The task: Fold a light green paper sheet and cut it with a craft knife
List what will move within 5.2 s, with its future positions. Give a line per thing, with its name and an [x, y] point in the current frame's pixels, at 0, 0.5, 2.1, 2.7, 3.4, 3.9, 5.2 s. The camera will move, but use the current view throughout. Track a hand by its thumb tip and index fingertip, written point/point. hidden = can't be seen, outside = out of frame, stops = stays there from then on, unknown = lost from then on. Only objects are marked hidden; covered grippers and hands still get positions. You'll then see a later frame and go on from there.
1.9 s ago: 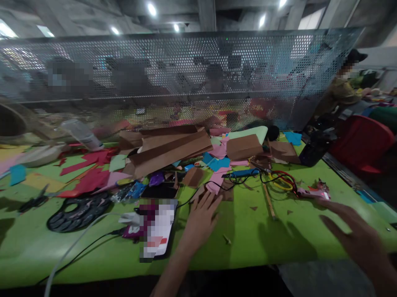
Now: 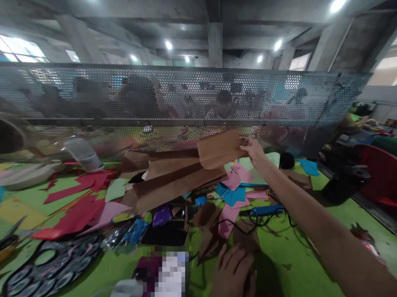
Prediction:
light green paper sheet: [261, 167] [263, 164] hidden [333, 160] outside outside outside
rectangular brown paper piece: [220, 148] [198, 162] stops
left hand: [247, 268]/[253, 258] [250, 272]/[254, 259] [252, 266]/[250, 241] [231, 243]/[225, 222] outside outside/[333, 295] outside/[232, 249]
right hand: [238, 146]/[238, 139] [239, 167]/[236, 160] unknown

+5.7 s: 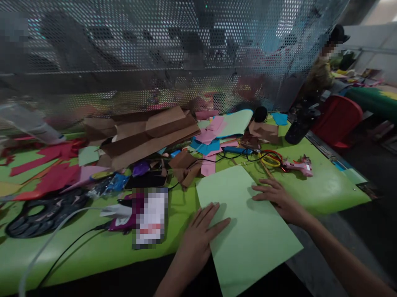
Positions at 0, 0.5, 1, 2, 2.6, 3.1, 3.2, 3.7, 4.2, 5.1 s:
light green paper sheet: [247, 224] [236, 206] [232, 194] [230, 196] [231, 196] [227, 195] [226, 195] [225, 194] [229, 195] [228, 192]
left hand: [205, 234]/[229, 221] [215, 232]/[223, 225] [207, 213]/[204, 209] [205, 210]/[209, 199] [205, 210]/[209, 200] [205, 212]/[207, 199] [204, 211]/[207, 200] [203, 212]/[207, 199] [207, 207]/[208, 196] [228, 234]/[234, 208]
right hand: [261, 203]/[252, 200] [263, 214]/[256, 206] [254, 191]/[255, 177] [255, 196]/[252, 192] [255, 196]/[252, 192] [254, 194]/[251, 192] [254, 194]/[251, 192] [254, 193]/[250, 191] [256, 195]/[253, 193] [258, 193]/[253, 191]

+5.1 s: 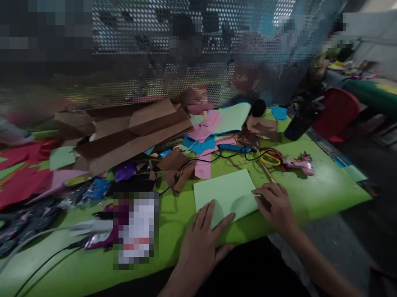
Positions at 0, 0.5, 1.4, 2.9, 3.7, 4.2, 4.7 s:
blue craft knife: [233, 148] [233, 148] [233, 148] [269, 162] [289, 212] [289, 215] [290, 218]
left hand: [226, 242]/[233, 215] [222, 241]/[226, 216] [221, 240]/[226, 213] [230, 227]/[234, 206] [244, 210]/[250, 193] [245, 212]/[250, 193] [247, 215]/[253, 197]
right hand: [259, 197]/[253, 195] [238, 248]/[230, 220] [265, 232]/[256, 215] [272, 167]/[265, 157] [300, 216]/[290, 206] [300, 219]/[289, 209] [298, 222]/[286, 211]

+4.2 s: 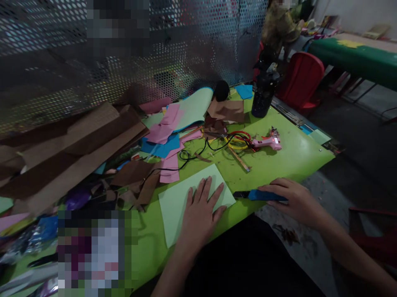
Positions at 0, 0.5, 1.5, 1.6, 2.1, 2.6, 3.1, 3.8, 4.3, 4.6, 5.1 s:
light green paper sheet: [195, 202] [196, 202] [197, 202] [197, 202] [198, 202] [198, 201] [200, 199] [201, 198] stops
blue craft knife: [261, 196] [260, 199] [257, 201] [256, 203] [249, 210] [243, 216] [243, 216] [234, 222] [236, 219] [231, 225] [214, 248]
left hand: [221, 204]/[223, 184] [223, 206]/[226, 187] [226, 206]/[227, 186] [226, 206]/[227, 187] [223, 203]/[227, 186] [220, 202]/[224, 184] [209, 211]/[214, 192] [214, 207]/[217, 189] [203, 210]/[206, 191] [205, 211]/[207, 191] [201, 211]/[204, 191]
right hand: [270, 197]/[260, 190] [269, 200]/[257, 193] [265, 204]/[254, 197] [264, 204]/[253, 197] [259, 210]/[247, 203] [252, 218]/[241, 209] [253, 217]/[242, 209] [244, 223]/[234, 214] [247, 220]/[236, 211] [243, 224]/[232, 216] [230, 246]/[216, 238]

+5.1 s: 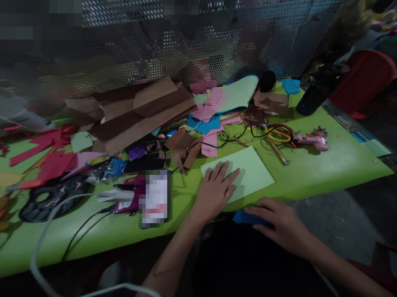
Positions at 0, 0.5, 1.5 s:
blue craft knife: [247, 218] [300, 189] [300, 189]
right hand: [257, 222]/[246, 212] [308, 196]/[303, 184] [308, 195]/[302, 184]

